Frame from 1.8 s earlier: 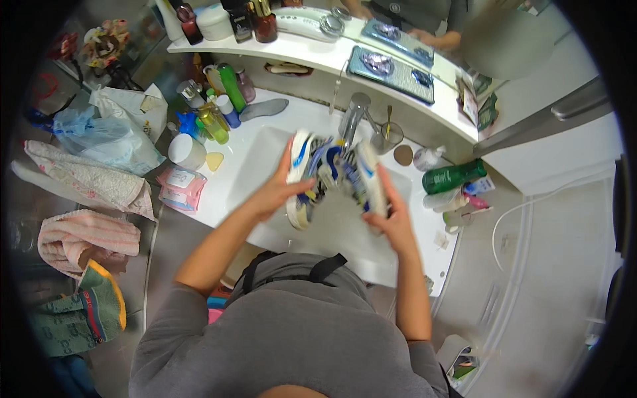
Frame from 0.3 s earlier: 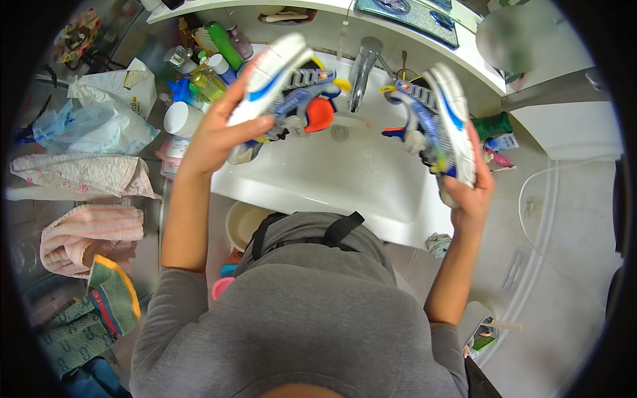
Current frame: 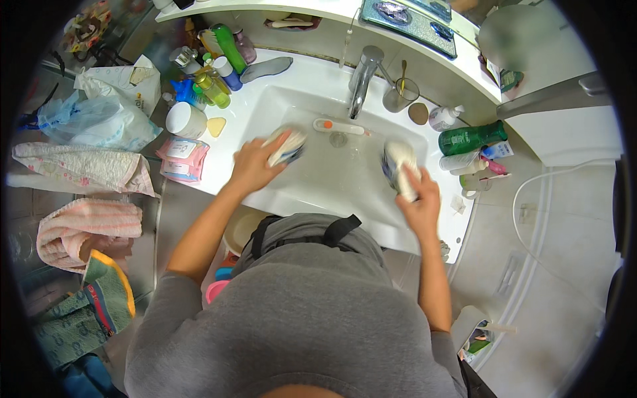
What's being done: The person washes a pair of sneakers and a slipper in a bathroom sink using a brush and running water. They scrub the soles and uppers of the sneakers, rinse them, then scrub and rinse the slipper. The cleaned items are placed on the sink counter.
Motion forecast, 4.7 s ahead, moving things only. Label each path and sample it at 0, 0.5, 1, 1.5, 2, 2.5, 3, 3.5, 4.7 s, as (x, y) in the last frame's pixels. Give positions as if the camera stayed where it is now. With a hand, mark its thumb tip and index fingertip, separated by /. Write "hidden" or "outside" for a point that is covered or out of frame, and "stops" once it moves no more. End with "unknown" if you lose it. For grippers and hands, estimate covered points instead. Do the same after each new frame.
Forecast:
white and blue sneaker with orange tongue: (286, 146) (243, 97) (243, 100) (258, 134) (290, 140) (283, 145) (245, 131) (204, 137) (268, 155)
white and blue sneaker with orange tongue: (400, 167) (465, 146) (468, 159) (434, 159) (422, 167) (411, 176) (430, 168) (462, 171) (396, 190)
left hand: (274, 166)/(271, 133) (221, 132)/(231, 80) (229, 131)/(223, 81) (251, 161)/(246, 108) (282, 168)/(281, 116) (275, 170)/(279, 124) (239, 157)/(231, 116) (196, 170)/(192, 134) (258, 171)/(249, 134)
right hand: (410, 201)/(417, 171) (472, 196)/(478, 147) (470, 201)/(486, 161) (440, 201)/(452, 165) (435, 196)/(438, 165) (432, 199)/(434, 170) (443, 202)/(450, 169) (473, 218)/(480, 179) (409, 214)/(417, 183)

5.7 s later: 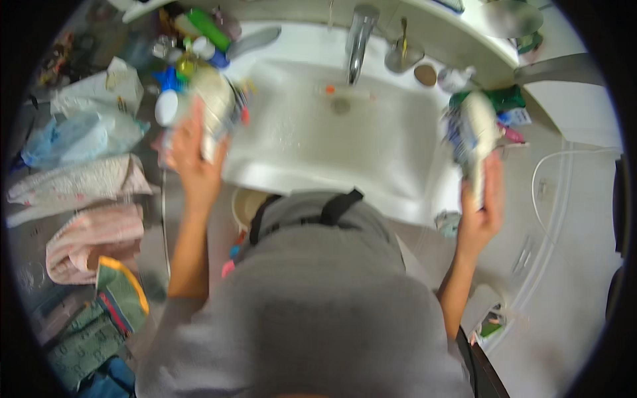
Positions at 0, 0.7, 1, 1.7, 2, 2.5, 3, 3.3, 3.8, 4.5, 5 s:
white and blue sneaker with orange tongue: (215, 107) (244, 120) (281, 121) (304, 137) (307, 130) (297, 129) (294, 122) (279, 130) (272, 136) (263, 139) (261, 143)
white and blue sneaker with orange tongue: (472, 139) (436, 129) (383, 126) (379, 122) (378, 112) (359, 94) (336, 97) (307, 96) (286, 100) (289, 112) (295, 110)
left hand: (234, 156)/(213, 120) (218, 116)/(245, 103) (234, 107)/(297, 93) (254, 125)/(316, 113) (273, 130)/(325, 125) (274, 127)/(311, 119) (270, 121)/(311, 106) (258, 129)/(293, 111) (254, 137)/(295, 114) (239, 151)/(283, 123) (239, 156)/(282, 120)
right hand: (465, 187)/(484, 162) (463, 155)/(431, 130) (418, 155)/(387, 129) (404, 159)/(382, 130) (400, 142)/(390, 114) (389, 117)/(384, 106) (366, 124)/(371, 67) (304, 176)/(265, 123) (292, 166)/(269, 127) (317, 140)/(292, 110) (316, 138)/(304, 121)

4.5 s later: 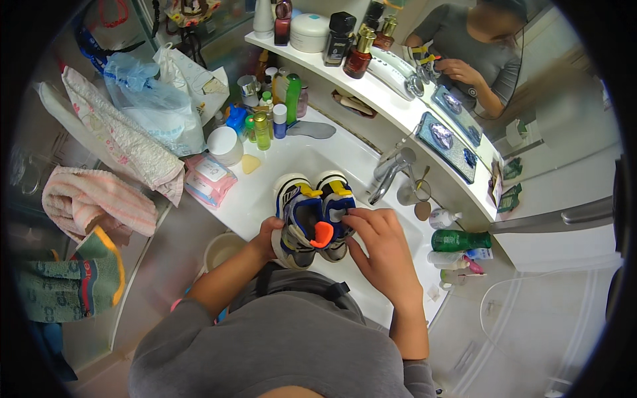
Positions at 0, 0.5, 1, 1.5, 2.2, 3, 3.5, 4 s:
white and blue sneaker with orange tongue: (298, 219) (297, 222) (295, 220) (320, 223) (406, 204) (382, 215) stops
white and blue sneaker with orange tongue: (334, 212) (336, 211) (335, 213) (356, 221) (363, 240) (362, 267) stops
left hand: (278, 220)/(315, 212) (280, 224)/(316, 211) (275, 219)/(311, 210) (309, 204)/(337, 213) (333, 193)/(353, 209) (342, 216)/(357, 226) (340, 217)/(356, 217) (345, 222)/(359, 218)
right hand: (354, 241)/(350, 217) (346, 237)/(344, 223) (333, 248)/(335, 229) (317, 246)/(337, 226) (408, 217)/(397, 205) (377, 231)/(366, 224) (377, 220)/(365, 217) (376, 221)/(367, 217)

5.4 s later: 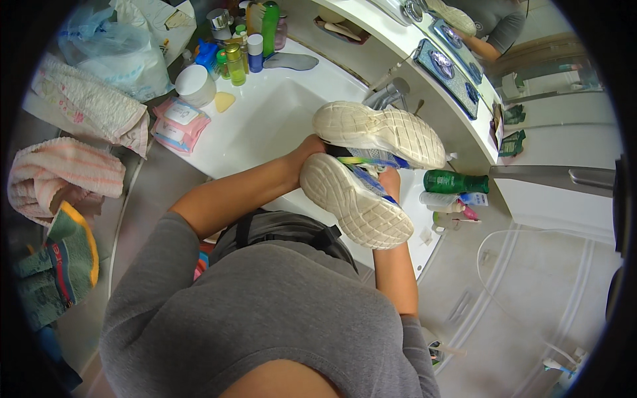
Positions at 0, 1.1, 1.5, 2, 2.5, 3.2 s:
white and blue sneaker with orange tongue: (379, 136) (428, 184) (378, 189) (401, 223) (389, 222) (397, 220)
white and blue sneaker with orange tongue: (356, 200) (389, 223) (372, 224) (386, 245) (374, 245) (388, 247)
left hand: (338, 147)/(349, 143) (290, 168)/(287, 167) (281, 179)/(279, 179) (281, 179)/(275, 176) (283, 180)/(278, 177) (353, 203)/(362, 189)
right hand: (361, 164)/(361, 157) (439, 200)/(428, 198) (419, 206)/(411, 214) (417, 241)/(418, 245) (406, 238)/(409, 243) (426, 244)/(431, 240)

